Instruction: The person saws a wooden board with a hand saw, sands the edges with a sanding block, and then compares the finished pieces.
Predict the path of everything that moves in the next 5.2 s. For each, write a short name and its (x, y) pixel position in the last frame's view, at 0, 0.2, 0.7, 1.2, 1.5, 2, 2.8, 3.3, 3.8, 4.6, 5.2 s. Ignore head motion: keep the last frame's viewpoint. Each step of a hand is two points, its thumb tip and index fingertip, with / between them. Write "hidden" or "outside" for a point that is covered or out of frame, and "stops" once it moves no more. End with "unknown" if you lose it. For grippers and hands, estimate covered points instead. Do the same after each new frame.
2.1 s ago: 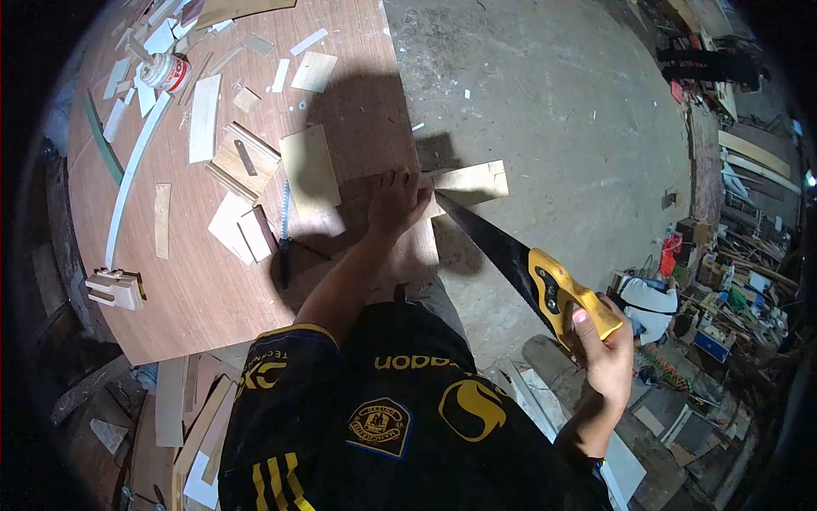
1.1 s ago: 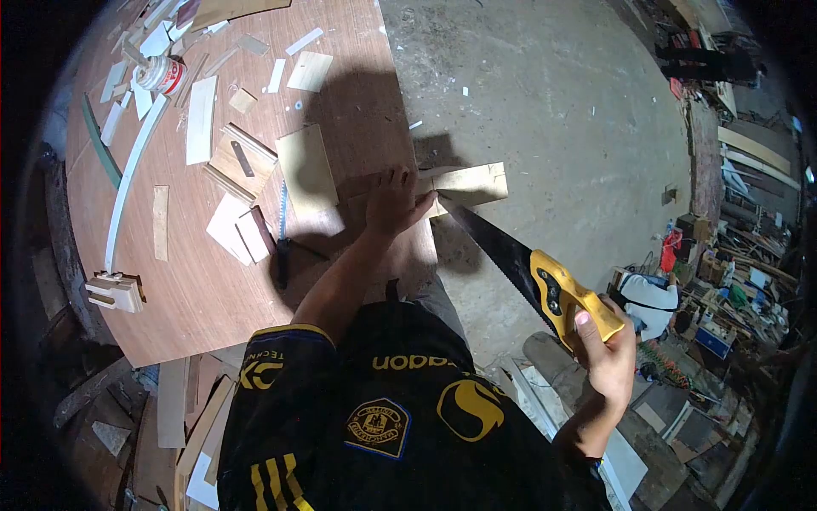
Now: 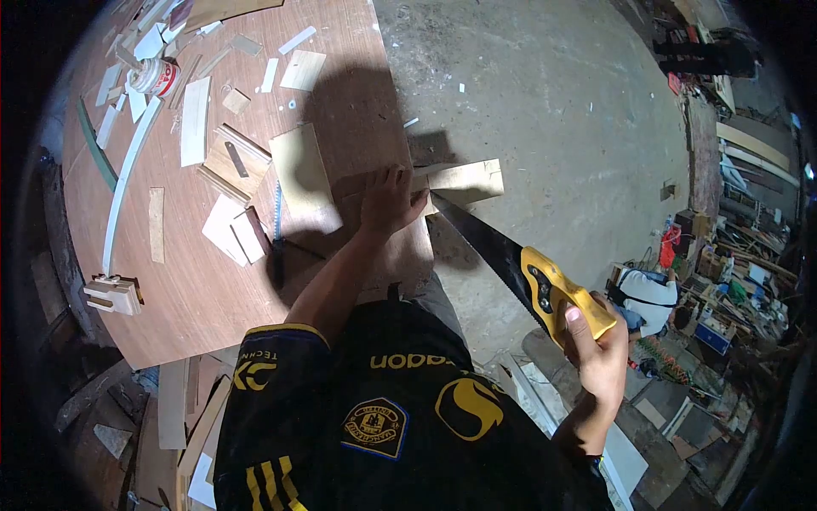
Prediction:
hand saw with yellow handle: (520, 268) (511, 261) (493, 210) (474, 199) (466, 196) (447, 189) (440, 186) (443, 189) (441, 222) (439, 227) (436, 294)
left hand: (424, 192)/(408, 169) (422, 191)/(408, 170) (416, 187)/(407, 174) (417, 186)/(408, 173) (417, 184)/(409, 172) (418, 187)/(411, 175) (422, 192)/(412, 177) (419, 186)/(409, 177) (407, 183)/(409, 173) (417, 216)/(421, 192) (424, 217)/(423, 195)
right hand: (569, 305)/(570, 318) (558, 299)/(563, 312) (529, 224)/(532, 236) (494, 212)/(499, 219) (489, 207)/(493, 215) (461, 204)/(467, 213) (449, 198)/(457, 205) (454, 225)/(460, 234) (452, 269)/(454, 276) (443, 279)/(445, 280) (448, 348)/(451, 352)

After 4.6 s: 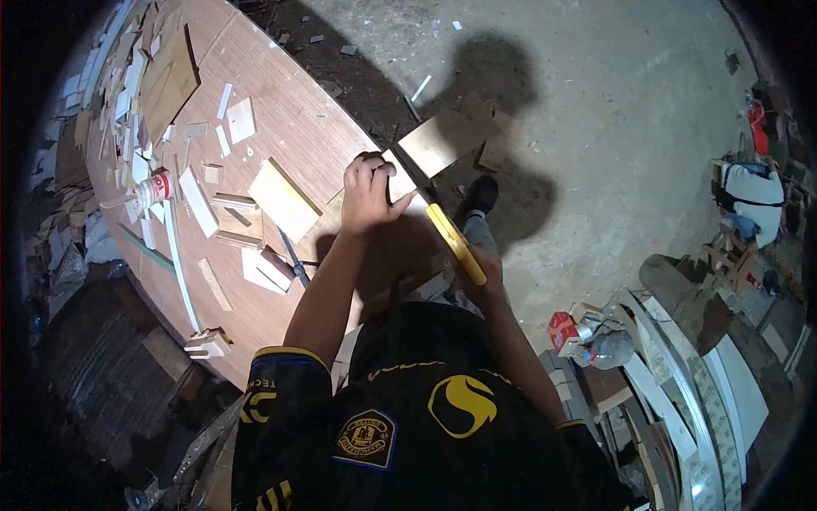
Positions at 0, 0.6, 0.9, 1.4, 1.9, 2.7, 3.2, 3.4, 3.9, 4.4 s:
hand saw with yellow handle: (426, 198) (466, 267) (498, 305) (594, 269) (562, 262) (567, 264) (558, 275) (557, 269) (599, 244) (613, 208)
grooved wooden board piece: (442, 139) (442, 139) (442, 139) (442, 139) (442, 139) (512, 167) (509, 170) (524, 179) (562, 182) (441, 316)
left hand: (407, 193)/(391, 168) (412, 191)/(392, 172) (412, 191)/(392, 173) (397, 189)/(372, 172) (508, 231)/(502, 222) (508, 183)/(508, 164) (505, 176)/(502, 162) (522, 195)/(512, 183) (559, 210)/(568, 201) (415, 420)/(479, 349)
right hand: (451, 257)/(456, 256) (497, 328)/(503, 331) (514, 355)/(522, 352) (585, 335)/(580, 340) (568, 297)/(565, 298) (573, 279)/(572, 282) (566, 286)/(564, 288) (566, 283)/(564, 285) (609, 283)/(605, 285) (612, 274)/(609, 276)

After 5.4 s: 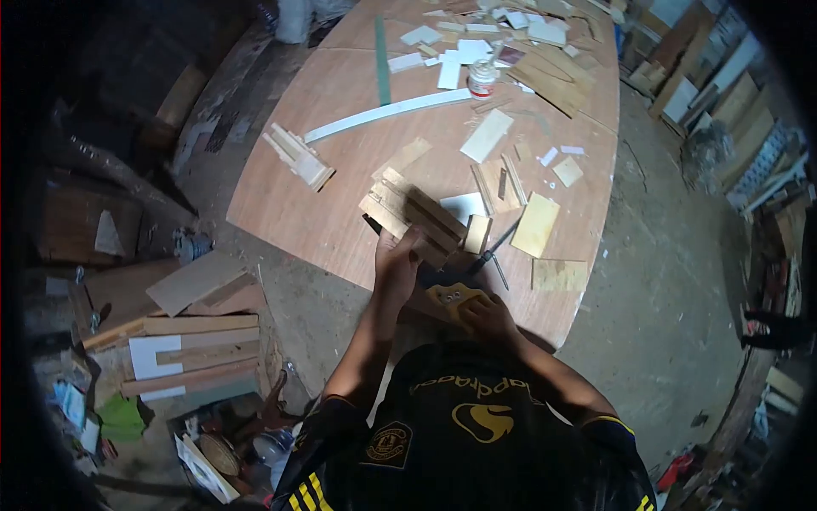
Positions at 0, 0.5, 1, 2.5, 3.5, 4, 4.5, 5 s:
hand saw with yellow handle: (428, 276) (410, 277) (420, 267) (452, 312) stops
grooved wooden board piece: (412, 216) (384, 227) (377, 228) (416, 192) (452, 200) (415, 189) (422, 208) (456, 209)
sanding block with red sandpaper: (477, 234) (477, 234) (477, 234) (503, 204) (559, 262) (609, 267) (611, 276) (595, 276)
left hand: (414, 224)/(415, 206) (381, 235)/(381, 225) (371, 231)/(380, 225) (369, 173)/(440, 160) (440, 191)/(489, 181) (373, 180)/(430, 160) (380, 197)/(432, 171) (392, 192)/(483, 176)
right hand: (465, 324)/(463, 312) (432, 305)/(424, 291) (429, 300)/(421, 286) (489, 242)/(524, 188) (579, 307)/(583, 232) (661, 278)/(628, 223) (663, 280)/(631, 221) (616, 296)/(636, 231)

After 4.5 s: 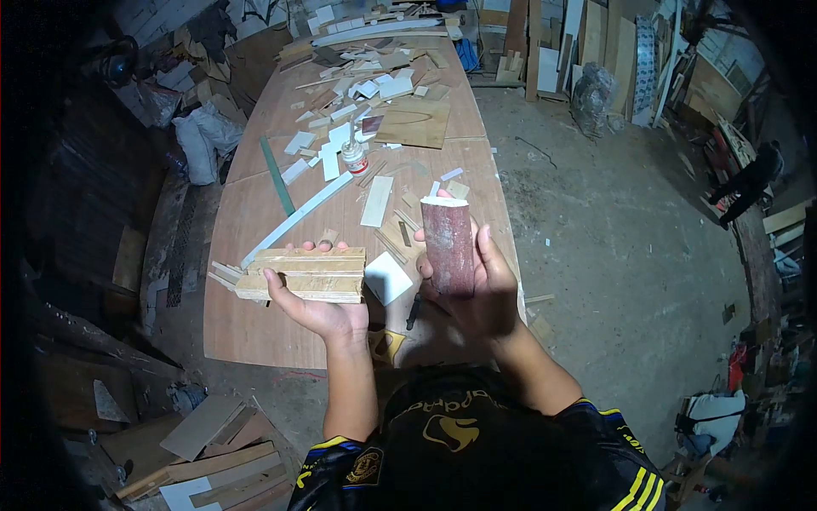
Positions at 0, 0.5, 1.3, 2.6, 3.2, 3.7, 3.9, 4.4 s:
grooved wooden board piece: (305, 275) (321, 265) (336, 250) (312, 308) (361, 305) (375, 300) (395, 304) (387, 313)
sanding block with red sandpaper: (449, 247) (444, 255) (453, 251) (408, 249) (420, 256) (412, 267) (446, 239) (469, 241)
left hand: (265, 274)/(294, 247) (266, 268)/(316, 233) (288, 245)/(332, 231) (305, 318)/(261, 286) (410, 331)/(376, 305) (400, 316)/(363, 284) (408, 317)/(380, 298) (396, 321)/(374, 316)
right hand: (483, 221)/(439, 199) (441, 256)/(455, 203) (418, 279)/(448, 220) (413, 244)/(400, 251) (418, 257)/(405, 260) (413, 286)/(397, 265) (435, 262)/(415, 240) (463, 236)/(450, 225)

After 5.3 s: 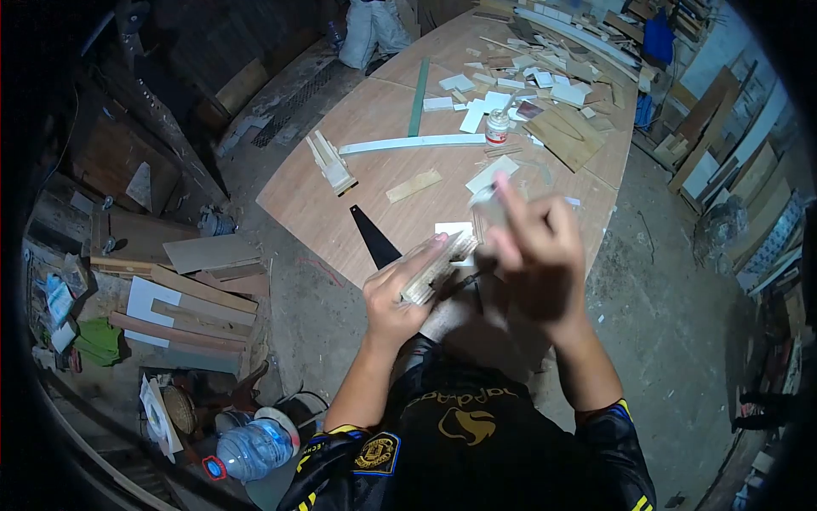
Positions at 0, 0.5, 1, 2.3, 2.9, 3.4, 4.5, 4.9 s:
grooved wooden board piece: (435, 268) (421, 280) (420, 277) (441, 285) (450, 296) (444, 280) (430, 278) (434, 264)
sanding block with red sandpaper: (492, 215) (453, 244) (442, 246) (493, 246) (468, 258) (493, 263) (534, 214) (536, 211)
left hand: (439, 277)/(438, 244) (429, 284)/(429, 248) (417, 282)/(425, 251) (447, 306)/(442, 278) (466, 324)/(466, 289) (460, 304)/(459, 274) (447, 279)/(443, 251) (442, 248)/(435, 226)
right hand: (494, 249)/(494, 190) (466, 279)/(450, 230) (468, 264)/(428, 212) (490, 276)/(500, 206) (470, 291)/(455, 231) (496, 285)/(486, 232) (524, 231)/(524, 190) (527, 217)/(534, 191)

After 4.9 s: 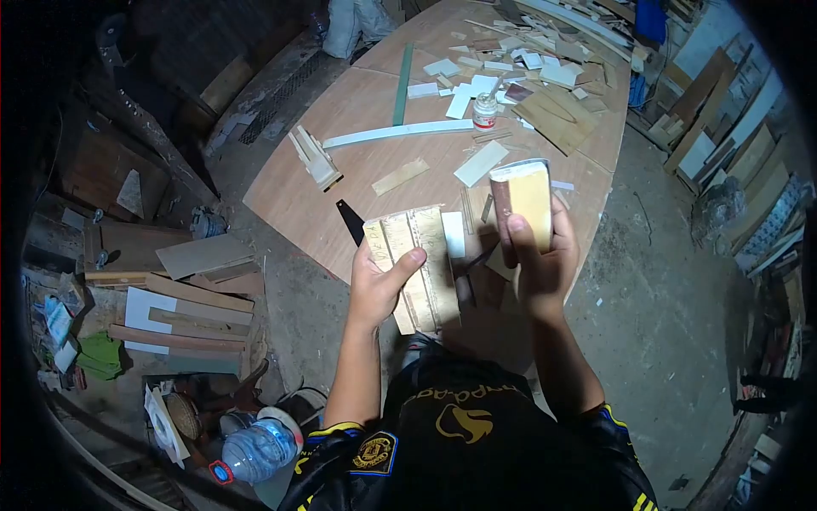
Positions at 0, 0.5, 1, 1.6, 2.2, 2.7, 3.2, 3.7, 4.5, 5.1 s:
grooved wooden board piece: (415, 268) (414, 287) (432, 300) (442, 305) (437, 293) (437, 290) (408, 289) (423, 278) (411, 285) (409, 306)
sanding block with red sandpaper: (523, 208) (476, 223) (474, 236) (488, 252) (560, 203) (528, 227) (504, 249) (508, 215) (473, 256) (523, 223)
left hand: (422, 252)/(414, 227) (422, 279)/(413, 245) (443, 308)/(433, 273) (457, 315)/(452, 276) (454, 302)/(438, 264) (456, 304)/(419, 281) (434, 297)/(413, 279) (438, 284)/(418, 266) (434, 288)/(410, 258) (404, 301)/(390, 258)
right hand: (512, 217)/(521, 185) (457, 244)/(481, 182) (475, 263)/(471, 195) (490, 284)/(477, 213) (543, 221)/(549, 159) (520, 264)/(536, 183) (507, 278)/(499, 224) (496, 248)/(483, 207) (464, 279)/(488, 213) (499, 256)/(530, 186)

